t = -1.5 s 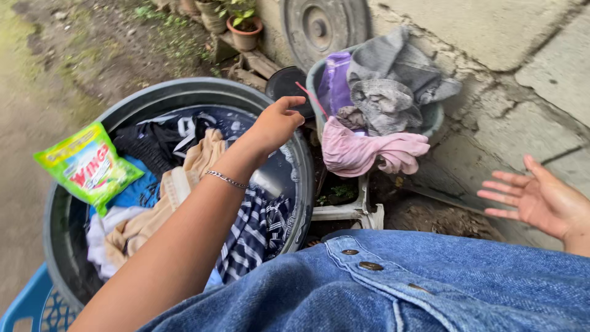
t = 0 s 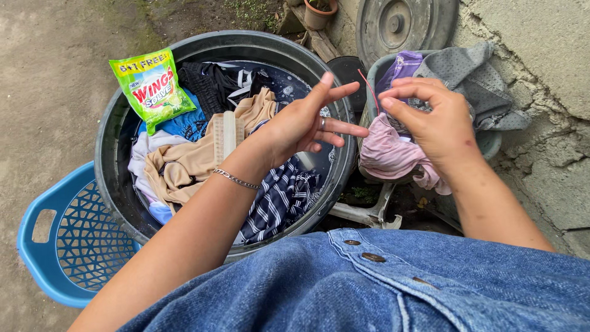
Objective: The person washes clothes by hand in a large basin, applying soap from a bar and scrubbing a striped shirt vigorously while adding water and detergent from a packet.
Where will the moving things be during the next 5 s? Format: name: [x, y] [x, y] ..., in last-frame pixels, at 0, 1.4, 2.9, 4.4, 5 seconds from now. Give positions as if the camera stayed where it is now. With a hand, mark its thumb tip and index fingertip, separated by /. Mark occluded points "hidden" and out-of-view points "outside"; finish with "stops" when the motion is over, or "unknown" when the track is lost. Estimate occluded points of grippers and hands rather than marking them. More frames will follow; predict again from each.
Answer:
navy striped shirt: [279, 200] [279, 200] [279, 200] [173, 147] [203, 190]
white soap bar: [306, 161] [306, 161] [306, 161] [266, 113] [282, 79]
gray knit garment: hidden [433, 111] [441, 121] stops
pink garment: [395, 157] [395, 157] [388, 154] [243, 311] [243, 311]
left hand: [330, 78]/[357, 85] [317, 68]/[347, 97] [259, 105]/[278, 115] [146, 83]/[146, 77] [154, 160]/[146, 165]
right hand: [388, 106]/[385, 98] [420, 103]/[420, 102] [381, 132]/[390, 127] [255, 80]/[244, 78] [262, 66]/[269, 48]

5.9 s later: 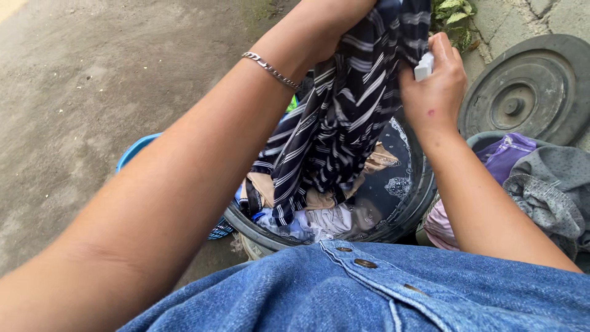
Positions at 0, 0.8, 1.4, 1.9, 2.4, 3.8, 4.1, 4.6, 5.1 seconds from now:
navy striped shirt: [341, 106] [318, 172] [321, 181] [309, 168] [329, 160] [325, 149] [320, 172] [299, 172] [316, 160]
white soap bar: [424, 67] [349, 147] [329, 125] [305, 113] hidden hidden [329, 113] [304, 143] [320, 125]
left hand: [367, 1]/outside [335, 117]/[345, 116] [323, 122]/[329, 121] [300, 111]/[304, 112] [338, 118]/[334, 104] [341, 127]/[342, 129] [336, 120]/[345, 127] [287, 97]/[302, 98] [327, 111]/[332, 96]
right hand: [407, 67]/[425, 51] [306, 129]/[295, 128] [329, 119]/[325, 120] [309, 120]/[295, 130] [321, 107]/[305, 96] [331, 101]/[317, 112] [317, 109]/[306, 117] [273, 135]/[273, 124] [332, 80]/[316, 93]

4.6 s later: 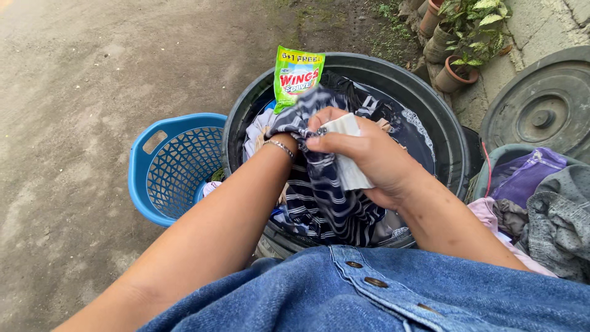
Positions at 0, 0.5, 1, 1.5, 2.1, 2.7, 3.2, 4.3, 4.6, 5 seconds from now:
navy striped shirt: [324, 175] [344, 164] [332, 167] [326, 173] [341, 157] [336, 193] [344, 177] [322, 163] [320, 171] [335, 193]
white soap bar: [348, 152] [359, 131] [366, 116] [319, 110] [345, 90] [313, 127] [358, 108] [347, 104] [337, 121] [334, 131]
left hand: [312, 94]/[327, 96] [361, 114]/[365, 98] [353, 114]/[352, 101] [343, 105]/[342, 95] [375, 116]/[376, 105] [354, 111]/[355, 104] [378, 127]/[380, 120] [355, 125]/[359, 115] [354, 131]/[358, 120] [351, 179]/[355, 168]
right hand: [313, 140]/[312, 127] [370, 82]/[349, 93] [365, 114]/[360, 105] [329, 114]/[318, 108] [334, 95]/[322, 91] [310, 124]/[307, 101] [328, 123]/[330, 93] [343, 107]/[338, 95] [338, 115]/[341, 99] [328, 133]/[332, 127]

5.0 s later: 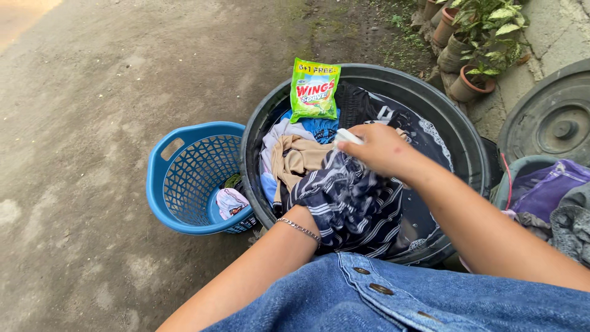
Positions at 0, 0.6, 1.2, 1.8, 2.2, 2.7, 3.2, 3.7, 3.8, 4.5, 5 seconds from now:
navy striped shirt: [348, 201] [342, 194] [334, 181] [350, 203] [343, 205] [362, 138] [388, 185] [387, 192] [369, 169] [384, 194] [364, 209]
white soap bar: [348, 139] [336, 121] stops
scrub brush: hidden hidden [385, 151] [380, 106] stops
left hand: [365, 187]/[369, 176] [343, 194]/[345, 183] [316, 146]/[327, 128] [345, 200]/[352, 188] [353, 197]/[352, 192] [367, 92]/[381, 78] [399, 107]/[414, 98] [382, 104]/[397, 102] [370, 81]/[386, 79] [367, 136]/[379, 134] [350, 145]/[359, 144]
right hand: [343, 141]/[346, 135] [360, 148]/[383, 127] [393, 135]/[405, 136] [389, 181]/[385, 188] [388, 186]/[388, 193] [396, 108]/[385, 105] [372, 91]/[372, 95] [374, 117]/[385, 110] [386, 119]/[390, 114] [373, 123]/[373, 133] [344, 135]/[338, 146]

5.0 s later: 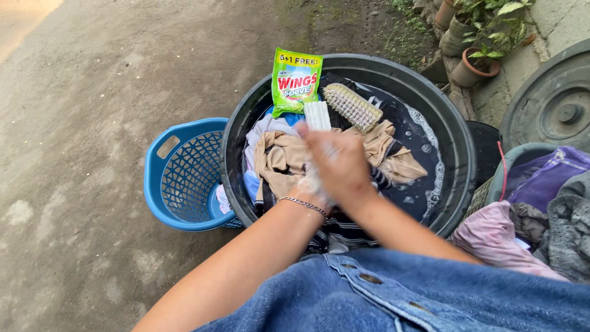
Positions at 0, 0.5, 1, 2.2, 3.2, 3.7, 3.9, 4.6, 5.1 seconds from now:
navy striped shirt: [343, 207] [365, 189] [350, 102] [343, 199] [351, 153] [335, 201] [347, 202] [318, 101] [338, 185]
left hand: [334, 140]/[341, 139] [358, 138]/[367, 144] [309, 5]/[318, 20] [331, 130]/[341, 137] [304, 81]/[331, 80] [319, 115]/[337, 109] [335, 135]/[350, 130] [236, 6]/[271, 17] [326, 123]/[339, 122]
right hand: [315, 133]/[311, 144] [365, 86]/[366, 112] [374, 113]/[372, 100] [302, 141]/[311, 144] [372, 44]/[370, 51] [310, 133]/[310, 132] [330, 121]/[328, 118] [382, 91]/[373, 79] [319, 111]/[318, 108]

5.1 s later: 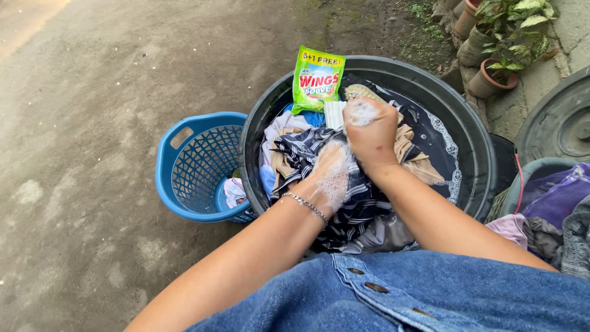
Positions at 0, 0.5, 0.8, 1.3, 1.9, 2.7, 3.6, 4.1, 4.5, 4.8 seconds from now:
navy striped shirt: [346, 189] [324, 158] [354, 141] [343, 197] [336, 142] [352, 172] [335, 133] [333, 189] [323, 187] [322, 181]
left hand: [336, 127]/[348, 126] [297, 66]/[323, 74] [330, 80]/[348, 90] [350, 128]/[360, 131] [310, 95]/[322, 96] [333, 120]/[345, 118] [344, 119]/[351, 103] [343, 205]/[345, 189] [317, 194]/[316, 174] [310, 180]/[291, 146]
right hand: [332, 114]/[332, 111] [339, 123]/[341, 114] [380, 80]/[379, 73] [325, 144]/[325, 140] [385, 133]/[372, 112] [370, 113]/[381, 119] [355, 146]/[343, 112] [336, 96]/[334, 90] [315, 127]/[322, 100] [328, 128]/[337, 99]

